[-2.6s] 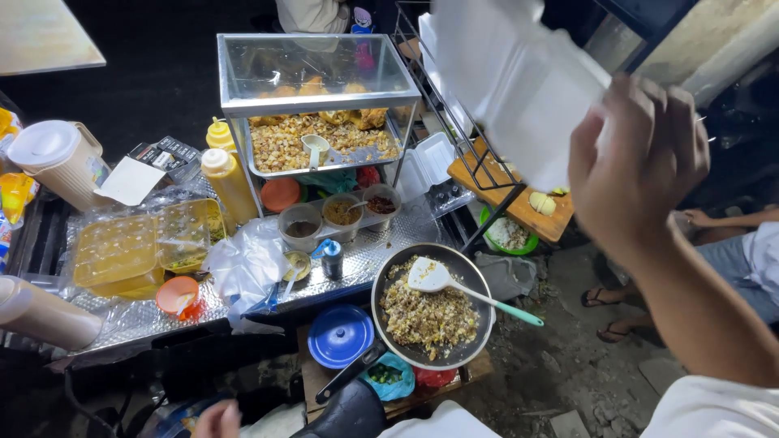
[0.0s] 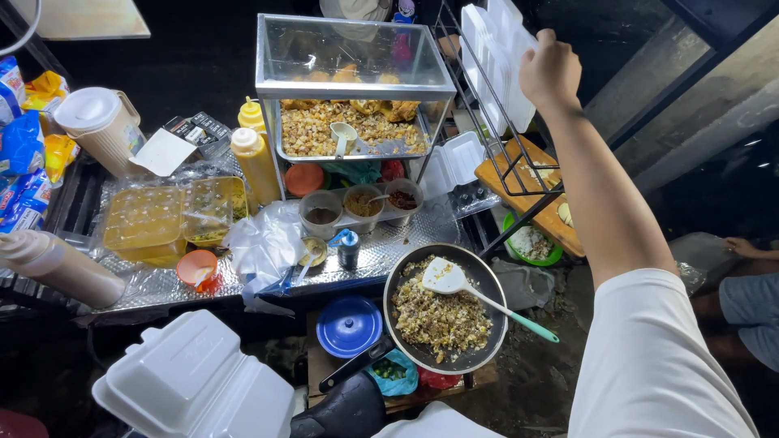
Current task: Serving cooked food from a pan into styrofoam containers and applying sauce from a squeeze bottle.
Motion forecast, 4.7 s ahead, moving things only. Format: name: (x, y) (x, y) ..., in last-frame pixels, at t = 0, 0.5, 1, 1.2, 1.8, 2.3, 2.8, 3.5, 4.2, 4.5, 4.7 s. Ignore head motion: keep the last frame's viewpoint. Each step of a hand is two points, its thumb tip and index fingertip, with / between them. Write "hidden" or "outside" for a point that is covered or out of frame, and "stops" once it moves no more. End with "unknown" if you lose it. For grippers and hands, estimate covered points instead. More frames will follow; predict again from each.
stack of white styrofoam containers: (514, 63) (528, 65) (534, 87) (510, 118) (510, 118) hidden hidden hidden hidden hidden hidden
white styrofoam clamshell container: hidden hidden hidden (229, 370) (291, 356) (209, 399) (245, 378) (289, 348) (283, 343) (279, 339) (280, 338)
white spatula with mint handle: (484, 298) (484, 298) (484, 298) (484, 298) (484, 298) (484, 298) (484, 298) (479, 297) (476, 303) (505, 359) (509, 342)
right hand: (533, 50)/(542, 37) (551, 56)/(569, 41) (564, 64)/(592, 53) (478, 221)/(477, 210) (362, 345)/(358, 311) (297, 408)/(301, 372) (546, 359)/(541, 351) (507, 327)/(506, 319) (497, 335)/(493, 330) (533, 387)/(527, 384) (549, 368)/(548, 366)

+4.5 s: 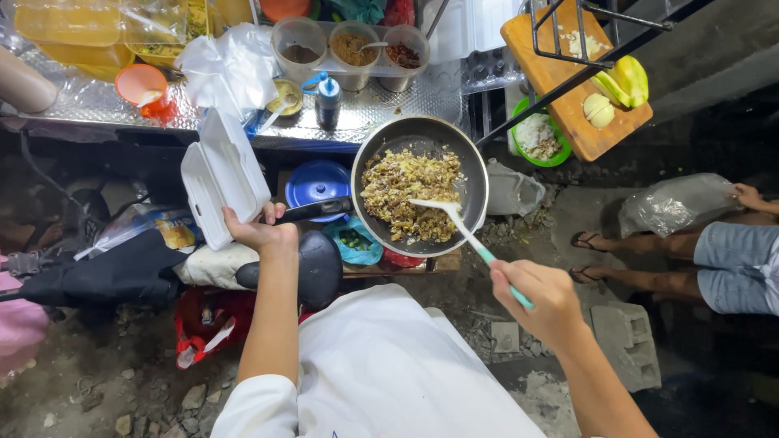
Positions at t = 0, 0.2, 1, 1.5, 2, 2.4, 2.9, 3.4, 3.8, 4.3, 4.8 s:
white styrofoam clamshell container: (225, 174) (226, 172) (230, 169) (212, 150) (351, 134) (384, 143) (359, 137) (323, 134) (239, 174) (237, 195) (235, 195)
white spatula with mint handle: (469, 237) (479, 221) (497, 191) (503, 197) (520, 171) (501, 131) (503, 78) (582, 98) (537, 131) (509, 147) (480, 133)
dark frying pan: (419, 187) (421, 184) (429, 186) (436, 189) stops
left hand: (217, 207)/(246, 207) (219, 204)/(246, 203) (221, 196)/(247, 199) (220, 173)/(222, 177) (345, 151)/(349, 158) (357, 149)/(374, 152) (328, 151)/(349, 151) (292, 155)/(312, 147) (215, 209)/(224, 183) (213, 217)/(236, 199) (206, 214)/(230, 199)
right hand: (489, 269)/(484, 266) (513, 255)/(512, 252) (558, 159)/(541, 171) (568, 179)/(548, 186) (615, 151)/(594, 159) (592, 68)/(575, 97) outside/(599, 6) (716, 40)/(678, 66) (597, 90)/(590, 112) (593, 97)/(569, 117) (553, 86)/(533, 107)

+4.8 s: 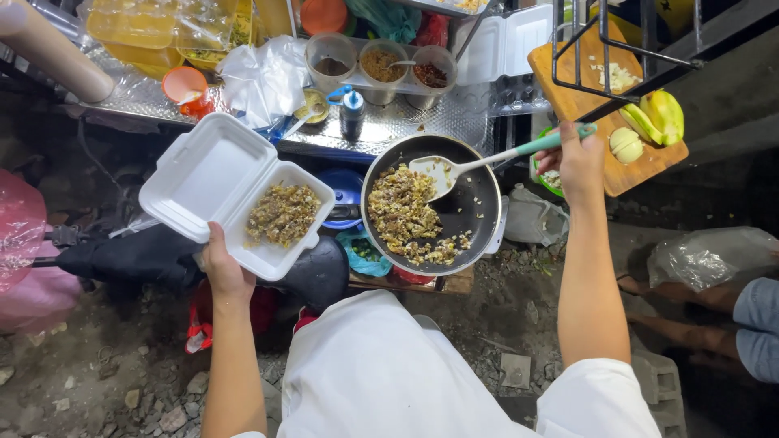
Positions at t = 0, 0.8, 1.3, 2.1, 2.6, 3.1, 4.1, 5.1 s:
white styrofoam clamshell container: (240, 197) (260, 185) (260, 177) (368, 169) (365, 165) (369, 166) (362, 156) (368, 156)
white spatula with mint handle: (493, 159) (471, 188) (503, 194) (490, 176) (533, 161) (508, 206) (424, 281) (506, 236)
left hand: (209, 212)/(236, 200) (228, 197)/(254, 187) (230, 191)/(259, 184) (335, 173)/(365, 195) (329, 173)/(356, 187) (331, 173)/(357, 171) (324, 164)/(349, 158) (326, 164)/(355, 157)
right hand: (569, 120)/(547, 139) (540, 163)/(521, 174) (594, 188)/(570, 195) (589, 132)/(561, 148) (661, 136)/(634, 150) (587, 262)/(590, 233) (477, 391)/(476, 363) (579, 330)/(580, 304)

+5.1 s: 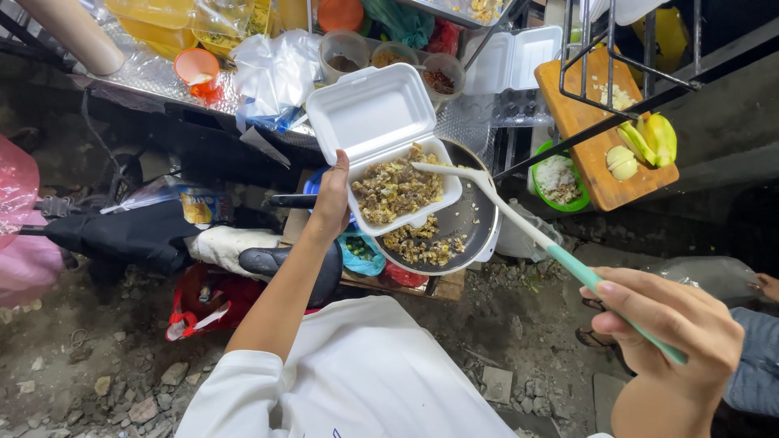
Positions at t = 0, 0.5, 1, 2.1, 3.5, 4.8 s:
white styrofoam clamshell container: (383, 146) (406, 151) (410, 149) (381, 134) (331, 110) (237, 154)
white spatula with mint handle: (523, 225) (507, 255) (527, 250) (472, 213) (531, 207) (478, 203)
left hand: (343, 149)/(370, 147) (369, 148)/(385, 151) (374, 149)/(388, 146) (339, 130)/(367, 134) (291, 121)/(320, 124) (155, 132)/(197, 156)
right hand: (590, 319)/(594, 293) (557, 346)/(561, 323) (580, 349)/(582, 321) (506, 310)/(510, 283) (619, 242)/(606, 244) (329, 129)/(326, 142)

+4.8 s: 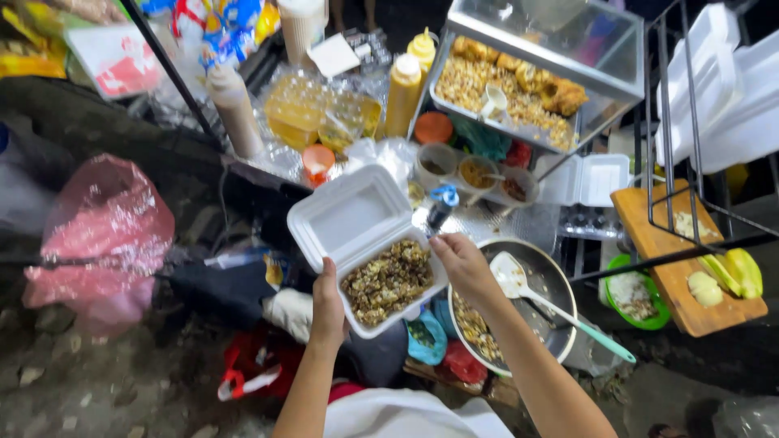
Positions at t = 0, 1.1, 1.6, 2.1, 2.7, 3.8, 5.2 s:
white styrofoam clamshell container: (368, 249) (517, 59) (601, 34) (597, 46) hidden hidden hidden
white styrofoam clamshell container: hidden (347, 190) (328, 202) (309, 214) (362, 225) (370, 229) (492, 258)
white spatula with mint handle: (554, 308) (554, 308) (554, 308) (554, 308) (554, 308) (532, 334) (633, 286)
left hand: (334, 233)/(334, 246) (309, 185)/(329, 192) unknown
right hand: (437, 236)/(429, 244) (568, 88)/(552, 84) (643, 57)/(636, 54) (661, 68)/(651, 81) (630, 364)/(614, 362) (605, 337)/(593, 339) (743, 281)/(731, 288)

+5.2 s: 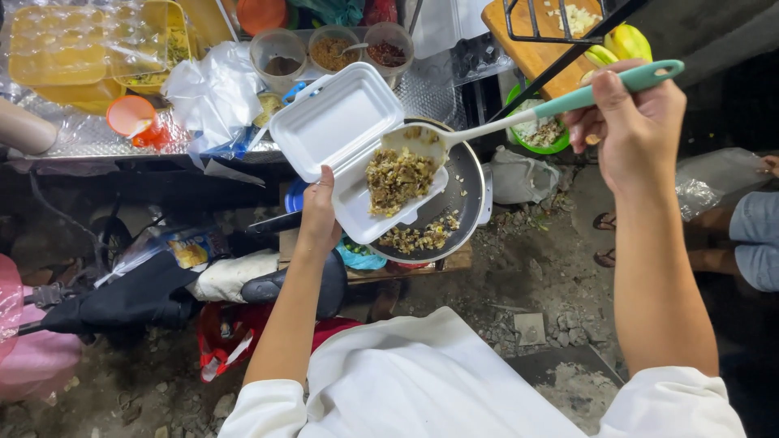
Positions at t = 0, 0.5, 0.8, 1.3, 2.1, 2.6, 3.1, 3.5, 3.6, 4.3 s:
white styrofoam clamshell container: (357, 152) (347, 146) (322, 147) (203, 165) (220, 178) (214, 176) (209, 173) (203, 170) (204, 169) (202, 143)
white spatula with mint handle: (505, 122) (505, 153) (568, 148) (473, 213) (408, 228) (442, 198) (452, 194) (474, 266) (471, 266) (508, 219)
left hand: (327, 165)/(352, 162) (319, 162)/(344, 164) (295, 169)/(314, 162) (186, 195)/(210, 186) (200, 206)/(216, 190) (195, 200)/(215, 185) (193, 200)/(213, 183) (191, 209)/(205, 183) (191, 208)/(205, 184) (191, 169)/(205, 156)
right hand: (598, 71)/(590, 85) (599, 168)/(588, 145) (677, 155)/(666, 143) (464, 219)/(470, 221) (415, 288)/(415, 277) (460, 255)/(458, 246) (460, 256)/(456, 243) (476, 328)/(480, 317) (479, 318)/(479, 308) (560, 223)/(553, 233)

